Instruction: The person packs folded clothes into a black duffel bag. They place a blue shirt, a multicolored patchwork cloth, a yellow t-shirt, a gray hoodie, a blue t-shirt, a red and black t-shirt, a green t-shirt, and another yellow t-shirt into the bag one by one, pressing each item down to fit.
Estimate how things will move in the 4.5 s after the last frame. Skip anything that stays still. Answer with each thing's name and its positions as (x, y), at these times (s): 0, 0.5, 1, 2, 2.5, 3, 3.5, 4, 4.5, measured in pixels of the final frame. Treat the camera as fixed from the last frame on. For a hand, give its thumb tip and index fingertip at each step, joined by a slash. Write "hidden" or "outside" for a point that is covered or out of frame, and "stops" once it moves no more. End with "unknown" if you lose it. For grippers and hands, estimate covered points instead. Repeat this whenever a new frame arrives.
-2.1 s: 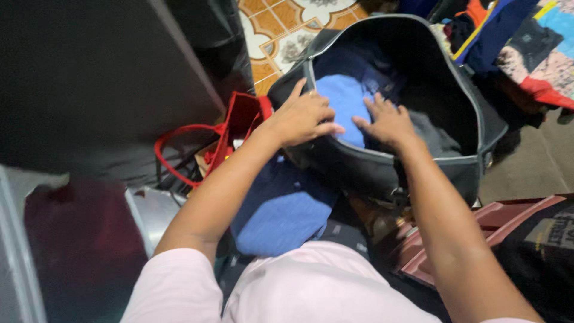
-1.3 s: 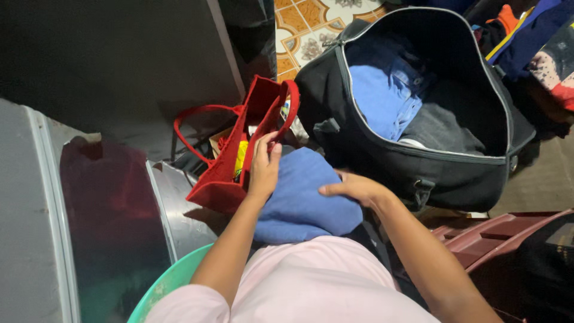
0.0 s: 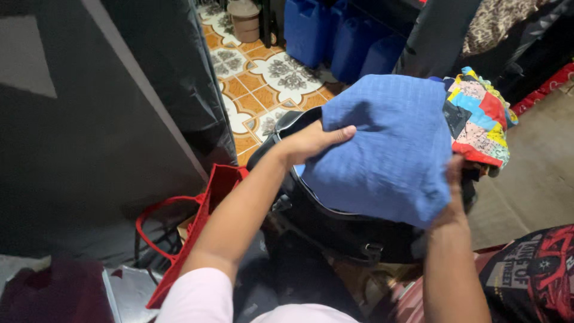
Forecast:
black duffel bag: (350, 211) (350, 211) (350, 211) (337, 156) (341, 152) (352, 156) (358, 161) (350, 158) (349, 173)
folded blue shirt: (381, 148) (339, 151) (332, 152) (321, 158) (322, 165) (328, 169) (341, 158) (326, 149) (326, 149)
left hand: (354, 130)/(356, 121) (321, 131)/(311, 104) (343, 161)/(343, 129) (291, 127)/(272, 124) (294, 124)/(285, 126) (351, 111)/(349, 105) (360, 90)/(354, 92) (334, 177)/(335, 159) (340, 176)/(324, 173)
right hand: (467, 158)/(436, 134) (361, 172)/(359, 150) (346, 173)/(352, 163) (292, 173)/(300, 135) (289, 174)/(296, 141) (294, 177)/(300, 140) (299, 174)/(298, 150) (374, 131)/(369, 109) (381, 113)/(369, 103)

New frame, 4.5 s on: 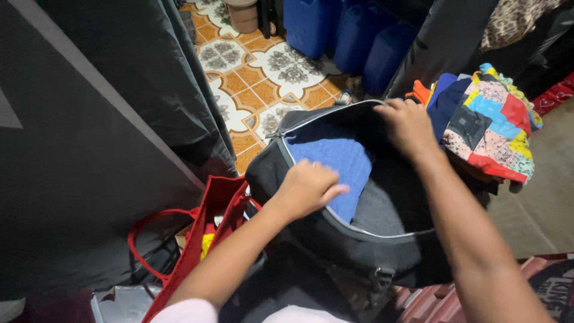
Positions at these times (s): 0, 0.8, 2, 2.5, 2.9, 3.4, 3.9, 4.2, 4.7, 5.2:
black duffel bag: (354, 193) (355, 197) (359, 198) (356, 203) (358, 206) (351, 197) stops
multicolored patchwork cloth: (491, 126) (491, 126) (491, 126) (491, 126) (491, 126) (491, 126) (492, 119) (516, 113) (379, 224) (362, 249)
left hand: (345, 193)/(327, 189) (338, 189)/(333, 188) (354, 188)/(331, 190) (363, 221)/(340, 209) (355, 230)/(334, 222) (403, 204)/(410, 171) (417, 190)/(424, 176) (398, 151)/(426, 164) (354, 177)/(405, 194) (338, 213)/(386, 238)
right hand: (390, 119)/(377, 108) (374, 194)/(388, 195) (399, 196)/(415, 216) (410, 173)/(418, 159) (423, 197)/(423, 188) (460, 162)/(469, 150) (472, 153)/(470, 137) (544, 111)/(539, 92) (395, 266)/(380, 239) (477, 253)/(423, 223)

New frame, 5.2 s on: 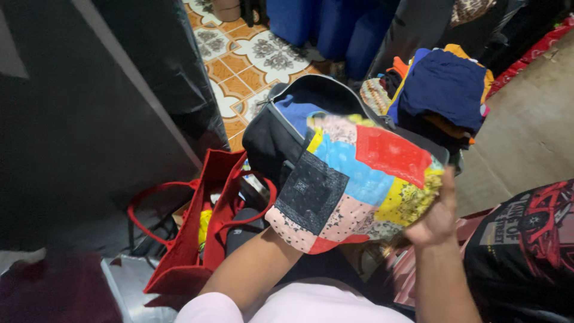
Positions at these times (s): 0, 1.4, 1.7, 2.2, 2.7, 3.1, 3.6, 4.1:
multicolored patchwork cloth: (354, 184) (401, 168) (357, 172) (323, 179) (313, 149) (290, 172) (240, 169) (345, 110)
folded navy garment: (443, 92) (443, 92) (443, 92) (449, 77) (472, 61) (409, 47) (317, 118) hidden
left hand: (332, 148)/(374, 167) (323, 109)/(349, 127) (339, 157)/(347, 157) (299, 158)/(317, 160) (279, 132)/(307, 126) (255, 150)/(282, 143) (211, 155)/(233, 139) (319, 90)/(320, 84)
right hand: (449, 170)/(405, 153) (405, 143)/(389, 125) (438, 124)/(450, 107) (434, 116)/(436, 93) (517, 61)/(514, 49) (483, 21)/(475, 3) (320, 167)/(302, 141) (394, 100)/(359, 90)

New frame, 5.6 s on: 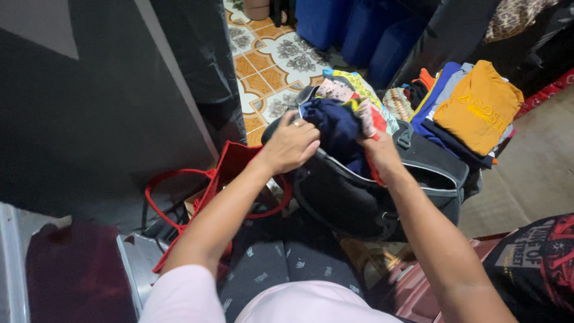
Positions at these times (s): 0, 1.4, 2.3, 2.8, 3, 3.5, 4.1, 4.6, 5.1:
black duffel bag: (370, 170) (371, 146) (372, 152) (370, 158) (369, 160) (362, 165) (369, 158) (367, 162) (366, 148)
multicolored patchwork cloth: (359, 108) (347, 106) (356, 109) (351, 112) (349, 113) (344, 119) (343, 108) (346, 104) (344, 125)
left hand: (320, 146)/(313, 144) (336, 149)/(340, 136) (351, 128)/(348, 95) (333, 118)/(335, 103) (335, 117)/(336, 101) (329, 115)/(327, 106) (325, 91)/(330, 94) (334, 88)/(337, 93) (376, 86)/(367, 82)
right hand: (359, 139)/(357, 133) (327, 164)/(322, 157) (380, 74)/(381, 68) (350, 110)/(356, 121) (346, 113)/(354, 115) (345, 114)/(356, 118) (356, 109)/(355, 101) (333, 118)/(337, 98) (321, 123)/(325, 108)

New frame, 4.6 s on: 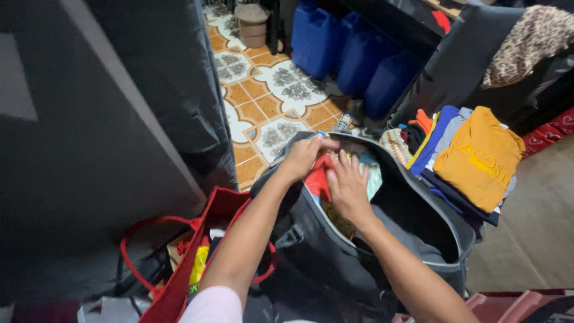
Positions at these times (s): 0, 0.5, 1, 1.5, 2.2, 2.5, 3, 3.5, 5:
black duffel bag: (363, 224) (363, 213) (362, 205) (362, 218) (354, 214) (345, 210) (344, 212) (359, 213) (359, 213)
multicolored patchwork cloth: (339, 184) (338, 194) (334, 194) (324, 180) (324, 180) (324, 180) (324, 180) (324, 180) (329, 170)
left hand: (327, 141)/(331, 144) (372, 140)/(363, 136) (395, 141)/(384, 131) (369, 274)/(346, 255) (367, 285)/(337, 266) (373, 276)/(342, 262) (409, 306)/(382, 292) (377, 211)/(366, 209) (336, 228)/(337, 215)
right hand: (326, 175)/(331, 152) (314, 172)/(319, 155) (306, 174)/(311, 168) (340, 250)/(343, 247) (350, 242)/(357, 239) (340, 259)/(336, 260) (342, 253)/(338, 252) (343, 224)/(340, 220) (346, 235)/(345, 225)

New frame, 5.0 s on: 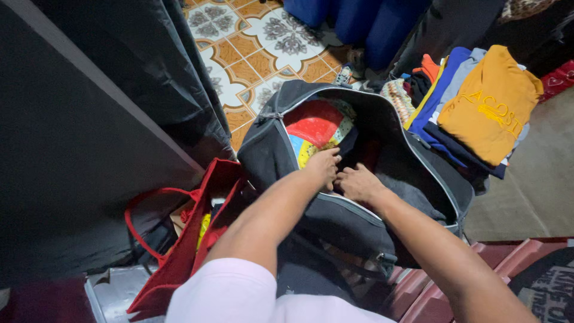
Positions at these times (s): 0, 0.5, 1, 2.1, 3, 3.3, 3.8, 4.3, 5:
black duffel bag: (354, 175) (354, 175) (348, 168) (350, 177) (335, 178) (334, 171) (334, 171) (331, 166) (338, 176)
multicolored patchwork cloth: (317, 130) (319, 131) (325, 144) (313, 149) stops
left hand: (330, 190)/(331, 176) (333, 178)/(340, 163) (340, 136)/(345, 118) (359, 248)/(360, 223) (349, 166)/(350, 176) (344, 168)/(342, 176) (342, 167)/(355, 181) (342, 152)/(361, 166) (362, 157)/(358, 157)
right hand: (339, 196)/(339, 186) (345, 201)/(346, 193) (406, 128)/(409, 112) (433, 193)/(460, 174) (432, 226)/(405, 220) (438, 226)/(407, 215) (476, 181)/(451, 173) (427, 154)/(453, 137) (397, 144)/(406, 135)

